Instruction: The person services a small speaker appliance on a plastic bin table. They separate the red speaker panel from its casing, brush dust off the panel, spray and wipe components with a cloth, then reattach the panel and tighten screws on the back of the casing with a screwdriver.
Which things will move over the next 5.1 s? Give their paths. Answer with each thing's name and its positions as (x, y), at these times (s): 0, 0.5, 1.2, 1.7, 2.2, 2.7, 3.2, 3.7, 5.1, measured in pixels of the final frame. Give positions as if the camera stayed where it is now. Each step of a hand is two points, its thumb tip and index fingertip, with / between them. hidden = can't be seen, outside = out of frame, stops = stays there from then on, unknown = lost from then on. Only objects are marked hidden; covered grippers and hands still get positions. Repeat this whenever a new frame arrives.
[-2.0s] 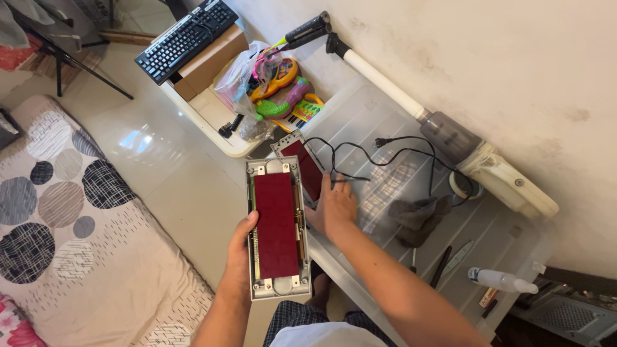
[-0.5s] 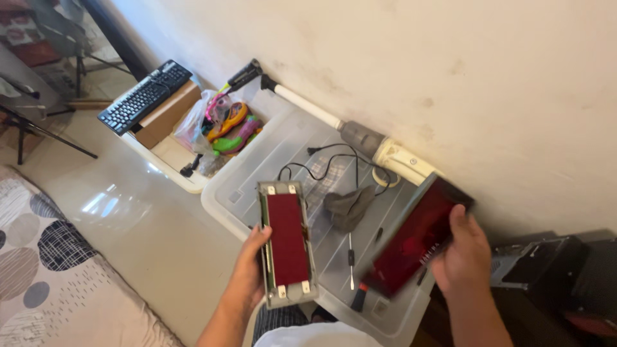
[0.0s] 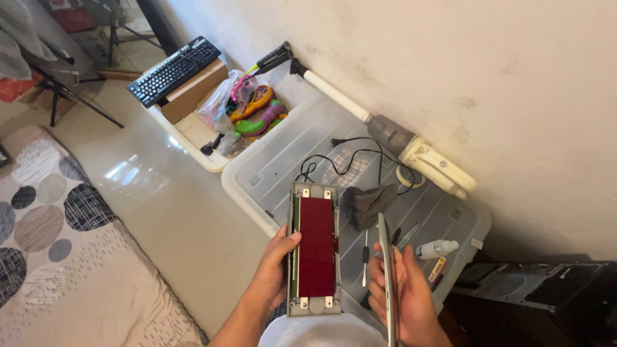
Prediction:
gray appliance casing with red display and power cord: (315, 248) (319, 253) (324, 260) (336, 254) (325, 256) (327, 252) (287, 213) (285, 181) (285, 191)
dark red front panel with gray frame: (388, 280) (409, 284) (414, 270) (366, 252) (353, 252) (354, 253) (403, 246) (403, 301) (343, 239)
left hand: (298, 233)/(312, 221) (304, 239)/(318, 226) (306, 243)/(322, 229) (322, 247)/(323, 226) (324, 245)/(327, 224) (332, 250)/(331, 226) (287, 212)/(281, 196) (289, 178)/(278, 170) (326, 241)/(319, 217)
right hand: (410, 253)/(377, 254) (404, 258)/(364, 246) (447, 242)/(367, 237) (350, 253)/(378, 215) (331, 250)/(367, 211) (338, 249)/(366, 216) (411, 234)/(398, 228) (385, 312)/(407, 279) (392, 254)/(407, 244)

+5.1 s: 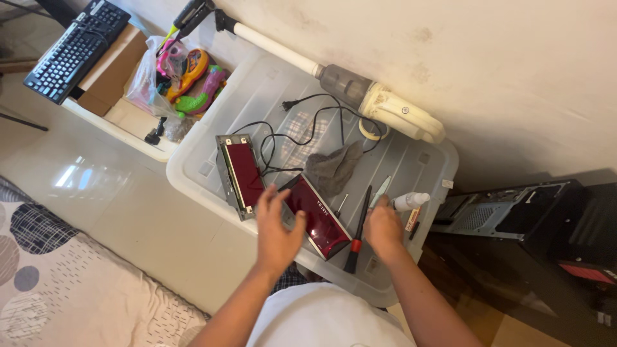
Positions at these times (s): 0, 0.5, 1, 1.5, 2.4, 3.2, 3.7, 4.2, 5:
dark red front panel with gray frame: (314, 216) (311, 219) (309, 222) (299, 237) stops
thin gray tapered plastic strip: (382, 189) (375, 186) (373, 189) (324, 244) (292, 237) (300, 217) (299, 212) (300, 207) (309, 205)
black brush with red collar: (360, 229) (360, 229) (360, 229) (360, 229) (376, 242) (340, 267) (340, 254) (344, 239) (356, 229)
left hand: (301, 213)/(288, 191) (316, 229)/(307, 209) (319, 232)/(310, 213) (327, 212)/(341, 209) (291, 204)/(305, 206) (299, 189)/(310, 192) (293, 182)/(304, 185) (299, 179)/(307, 181) (301, 166)/(309, 168)
right hand: (370, 208)/(383, 195) (366, 196)/(371, 184) (367, 192)/(374, 191) (331, 231)/(328, 235) (363, 235)/(355, 217) (325, 253)/(316, 235) (324, 238)/(317, 228) (324, 226)/(317, 215) (331, 217)/(325, 204)

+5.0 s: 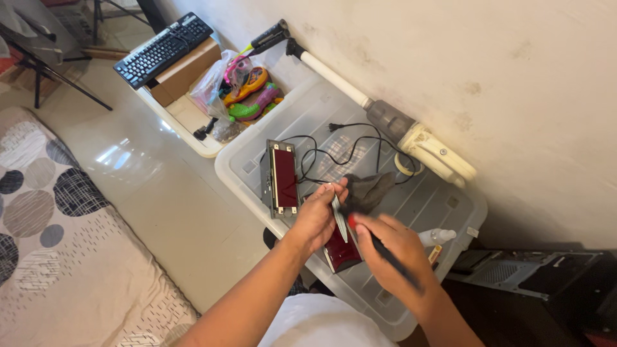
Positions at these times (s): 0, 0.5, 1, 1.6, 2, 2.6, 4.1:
thin gray tapered plastic strip: (339, 217) (339, 220) (338, 223) (335, 230) (326, 230) (328, 227) (321, 216)
black brush with red collar: (380, 248) (367, 257) (381, 245) (390, 246) (386, 251) (393, 251) (391, 267)
left hand: (332, 185)/(340, 188) (334, 193)/(340, 194) (329, 194)/(339, 192) (325, 199)/(337, 193) (323, 198)/(335, 192) (322, 195)/(334, 191) (314, 187)/(325, 184)
right hand: (356, 234)/(353, 220) (351, 242)/(350, 226) (360, 232)/(355, 217) (363, 233)/(359, 217) (362, 237)/(353, 226) (366, 236)/(358, 226) (358, 248)/(352, 235)

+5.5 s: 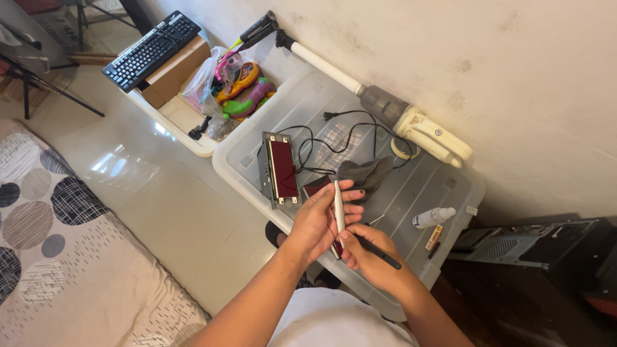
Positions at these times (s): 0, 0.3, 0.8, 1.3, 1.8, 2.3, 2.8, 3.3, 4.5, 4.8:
thin gray tapered plastic strip: (339, 209) (336, 213) (338, 216) (337, 213) (336, 208) (337, 209) (336, 206) (346, 223) (345, 221) (336, 226)
black brush with red collar: (371, 248) (416, 236) (403, 240) (397, 241) (386, 253) (395, 253) (399, 257) (405, 250) (403, 263) (413, 256)
left hand: (329, 184)/(351, 184) (325, 184)/(341, 183) (329, 187)/(343, 183) (330, 183)/(345, 181) (328, 183)/(344, 181) (327, 180)/(342, 179) (330, 173)/(346, 173) (347, 189)/(358, 190) (341, 193)/(358, 192) (334, 194)/(344, 193)
right hand: (342, 234)/(337, 241) (399, 222)/(394, 209) (380, 229)/(367, 208) (380, 233)/(366, 217) (371, 243)/(359, 228) (374, 243)/(363, 224) (377, 247)/(363, 243) (388, 238)/(381, 218) (381, 251)/(366, 237) (399, 254)/(391, 260)

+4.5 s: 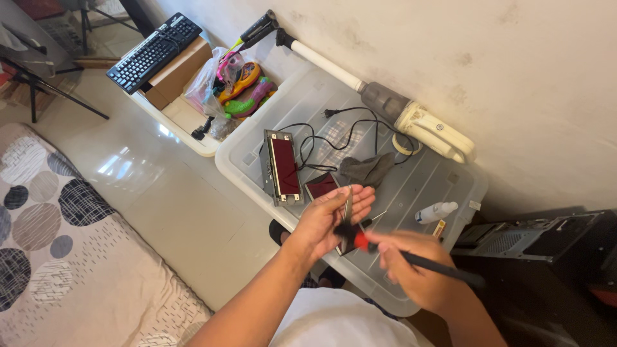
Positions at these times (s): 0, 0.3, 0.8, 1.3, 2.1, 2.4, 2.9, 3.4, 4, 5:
thin gray tapered plastic strip: (347, 217) (339, 222) (329, 241) (332, 231) (377, 214) (394, 214) (394, 210) (389, 204) (391, 218) (372, 208)
black brush with red collar: (405, 256) (417, 250) (393, 241) stops
small white spray bottle: (436, 211) (436, 211) (436, 211) (436, 208) (403, 248) (419, 246) (418, 255) (417, 266) (419, 253) (417, 256)
left hand: (343, 189)/(360, 188) (336, 190)/(346, 189) (327, 206)/(344, 216) (327, 199)/(341, 206) (380, 176)/(400, 186) (400, 176)/(420, 187) (400, 171)/(420, 182) (390, 163)/(414, 173) (399, 176)/(432, 188) (374, 167)/(403, 176)
right hand: (383, 246)/(368, 232) (402, 249)/(394, 255) (391, 234)/(405, 243) (421, 199)/(430, 199) (402, 204)/(386, 238) (421, 202)/(402, 235) (413, 213)/(397, 247) (410, 227)/(396, 260) (434, 202)/(412, 242) (427, 213)/(407, 246)

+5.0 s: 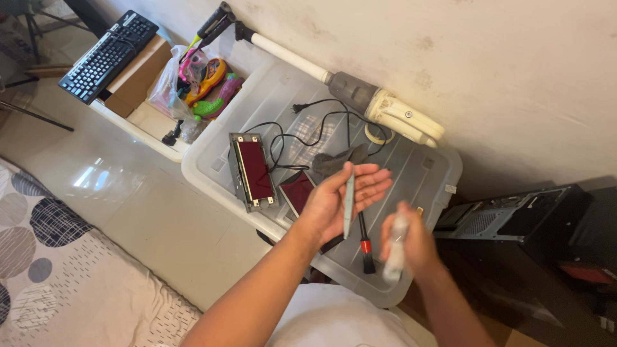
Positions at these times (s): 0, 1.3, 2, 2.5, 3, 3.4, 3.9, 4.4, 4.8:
thin gray tapered plastic strip: (348, 203) (293, 203) (326, 183) (314, 189) (288, 219) (288, 236) (323, 256) (332, 259) (328, 252)
small white spray bottle: (395, 248) (406, 206) stops
dark gray cloth: (337, 162) (326, 173) (330, 220) (294, 261) (254, 275) (245, 314) (308, 324) outside (344, 329)
left hand: (346, 162)/(376, 168) (279, 168)/(301, 166) (313, 164)/(339, 166) (295, 210)/(323, 210) (267, 238)/(278, 213) (267, 237)/(292, 214) (321, 223)/(351, 236) (320, 211)/(355, 226) (320, 209)/(354, 223)
right hand: (405, 202)/(387, 236) (337, 165)/(335, 156) (337, 218)/(328, 192) (317, 210)/(304, 203) (296, 242)/(283, 238) (296, 265)/(282, 256) (343, 277)/(334, 287) (369, 293)/(341, 272) (371, 281)/(351, 257)

